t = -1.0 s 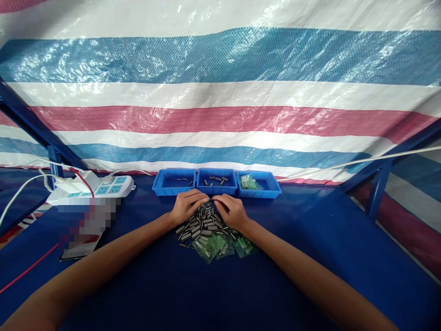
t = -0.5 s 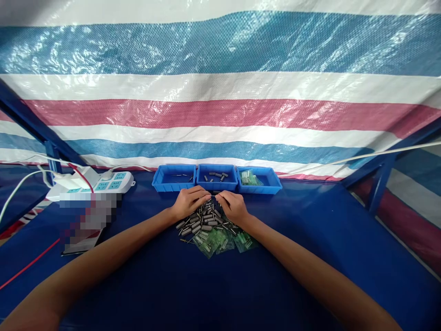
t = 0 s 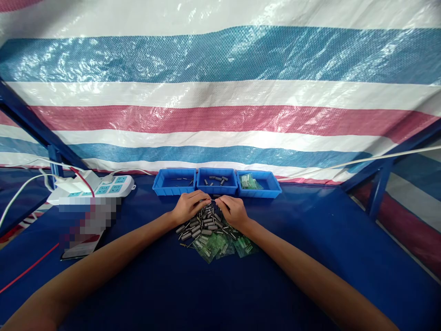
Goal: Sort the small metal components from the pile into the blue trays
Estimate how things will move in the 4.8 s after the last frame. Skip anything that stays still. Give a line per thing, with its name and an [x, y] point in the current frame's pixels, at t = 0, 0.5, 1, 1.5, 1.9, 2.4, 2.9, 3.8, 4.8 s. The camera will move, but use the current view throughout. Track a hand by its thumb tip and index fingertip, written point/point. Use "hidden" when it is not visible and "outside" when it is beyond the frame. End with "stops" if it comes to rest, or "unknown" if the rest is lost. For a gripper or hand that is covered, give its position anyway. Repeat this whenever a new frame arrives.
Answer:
right hand: [218, 201]/[218, 207] [217, 203]/[214, 203] [215, 207]/[210, 204] [214, 208]/[209, 204] [215, 207]/[209, 201] [215, 205]/[210, 199] [216, 204]/[211, 199] [213, 209]/[208, 203] [216, 206]/[209, 200]

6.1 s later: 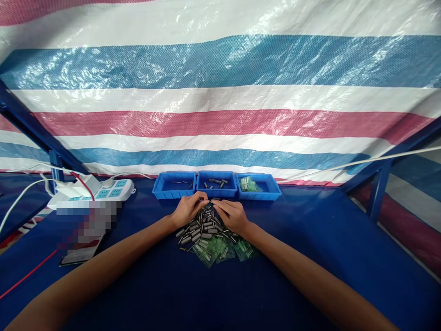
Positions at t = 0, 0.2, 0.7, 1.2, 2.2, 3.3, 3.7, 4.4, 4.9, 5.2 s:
right hand: [217, 207]/[211, 202] [217, 207]/[211, 201] [217, 206]/[211, 200] [217, 207]/[211, 201] [217, 207]/[211, 202] [218, 208]/[211, 202] [220, 205]/[213, 199] [216, 209]/[215, 210] stops

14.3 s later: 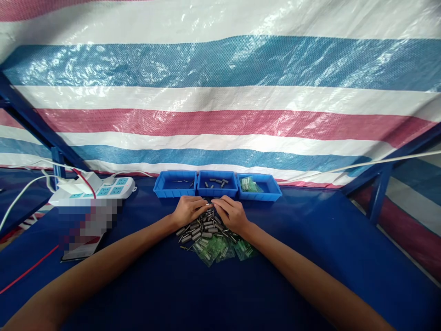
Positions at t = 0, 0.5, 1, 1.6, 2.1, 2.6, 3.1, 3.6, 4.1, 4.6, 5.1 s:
left hand: [209, 206]/[207, 208] [208, 206]/[207, 206] [208, 203]/[204, 208] [210, 206]/[208, 206] [209, 205]/[209, 204] [208, 205]/[211, 200] stops
right hand: [217, 206]/[211, 202] [217, 206]/[211, 202] [214, 210]/[211, 211] [217, 207]/[213, 208] [218, 206]/[213, 203] stops

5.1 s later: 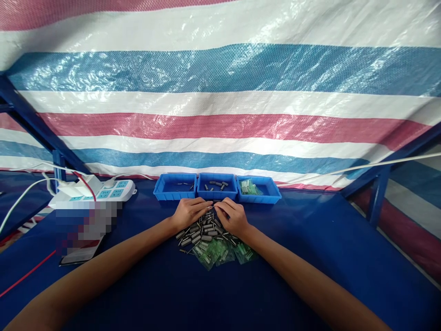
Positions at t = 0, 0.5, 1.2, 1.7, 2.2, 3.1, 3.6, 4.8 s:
left hand: [209, 209]/[214, 203] [209, 209]/[213, 203] [210, 210]/[213, 204] [207, 206]/[201, 212] [207, 205]/[199, 213] [207, 205]/[201, 213] [208, 207]/[201, 215] [209, 209]/[207, 209]
right hand: [217, 208]/[214, 207] [218, 208]/[214, 207] [218, 208]/[213, 206] [216, 209]/[212, 208] [216, 211]/[212, 212] [216, 210]/[215, 215] [216, 210]/[216, 216] [218, 208]/[213, 208]

